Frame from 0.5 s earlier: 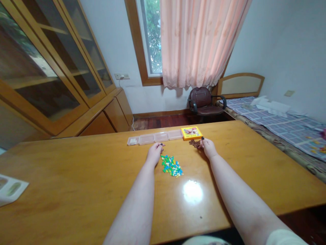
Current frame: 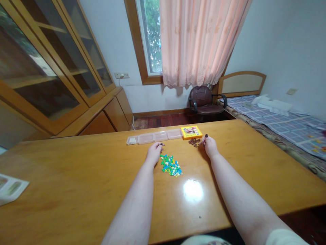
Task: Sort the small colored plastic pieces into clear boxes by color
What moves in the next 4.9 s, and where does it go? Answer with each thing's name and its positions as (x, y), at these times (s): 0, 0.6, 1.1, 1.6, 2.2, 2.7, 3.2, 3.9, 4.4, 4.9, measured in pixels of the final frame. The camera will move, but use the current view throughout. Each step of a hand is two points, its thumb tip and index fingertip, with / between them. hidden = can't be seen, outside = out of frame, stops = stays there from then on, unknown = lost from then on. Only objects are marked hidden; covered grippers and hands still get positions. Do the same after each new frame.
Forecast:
right hand: (205, 135)/(204, 144) (206, 134)/(204, 143) (209, 132)/(204, 139) (209, 132)/(203, 139) (206, 133)/(200, 140) (184, 148)/(187, 154) (196, 137)/(193, 137) (194, 139)/(193, 135) (194, 139)/(192, 137) (197, 138)/(194, 135)

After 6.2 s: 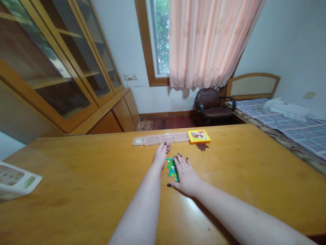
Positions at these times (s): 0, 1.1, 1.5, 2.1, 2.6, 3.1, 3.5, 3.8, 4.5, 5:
pile of multicolored plastic pieces: (174, 169) (166, 163) (168, 165) (172, 168) (181, 162) (187, 160) (185, 158) stops
left hand: (166, 143)/(170, 146) (150, 143)/(154, 142) (147, 143)/(150, 142) unknown
right hand: (168, 186)/(173, 159) (159, 168)/(162, 150) (156, 168)/(155, 156) (173, 154)/(171, 148) (188, 144)/(181, 144) (190, 142)/(186, 146) (187, 151)/(180, 148) (186, 151)/(181, 147) (184, 148)/(186, 154) (188, 148)/(184, 148)

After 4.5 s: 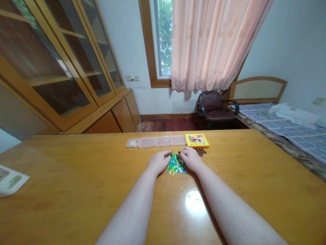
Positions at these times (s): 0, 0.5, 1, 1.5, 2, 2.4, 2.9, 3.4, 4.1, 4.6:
left hand: (170, 157)/(172, 153) (169, 155)/(171, 154) (169, 157)/(172, 154) (167, 155)/(169, 150) (168, 156)/(172, 152) (168, 156)/(171, 155) (166, 155)/(167, 157) (166, 155)/(168, 154) (166, 155)/(168, 153) (167, 156)/(167, 161)
right hand: (179, 152)/(181, 160) (183, 153)/(180, 152) (180, 155)/(175, 153) (177, 159)/(172, 158) (180, 154)/(177, 153) (180, 153)/(177, 154) (177, 157)/(173, 154) (175, 162)/(170, 158) (175, 162)/(170, 159) (178, 159)/(173, 158)

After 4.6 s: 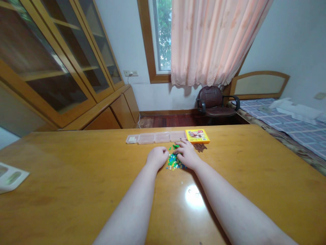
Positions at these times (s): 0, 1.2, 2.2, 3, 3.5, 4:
left hand: (167, 152)/(167, 156) (168, 152)/(171, 151) (170, 155)/(174, 155) (170, 156)/(175, 155) (169, 153)/(171, 154) (172, 157)/(177, 155)
right hand: (178, 154)/(173, 154) (176, 158)/(170, 156) (181, 145)/(179, 151) stops

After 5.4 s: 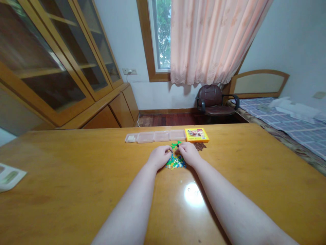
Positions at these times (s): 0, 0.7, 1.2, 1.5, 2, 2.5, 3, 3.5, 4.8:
left hand: (170, 153)/(173, 153) (170, 152)/(169, 158) (170, 151)/(169, 158) (171, 151)/(169, 158) (169, 150)/(168, 157) (167, 148)/(167, 153) (169, 149)/(168, 155) (164, 146)/(163, 153) (171, 151)/(169, 158)

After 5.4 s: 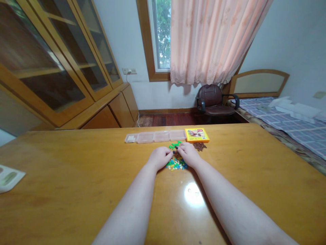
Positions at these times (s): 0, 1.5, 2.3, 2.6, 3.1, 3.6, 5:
left hand: (172, 153)/(170, 160) (165, 146)/(165, 151) (168, 148)/(169, 152) (166, 148)/(167, 150) (166, 149)/(169, 147) (168, 152)/(173, 149) (172, 152)/(175, 148)
right hand: (177, 148)/(177, 155) (177, 148)/(176, 154) (174, 154)/(171, 153) (180, 147)/(177, 146) (176, 150)/(176, 152) (175, 151)/(175, 153) (180, 145)/(178, 150)

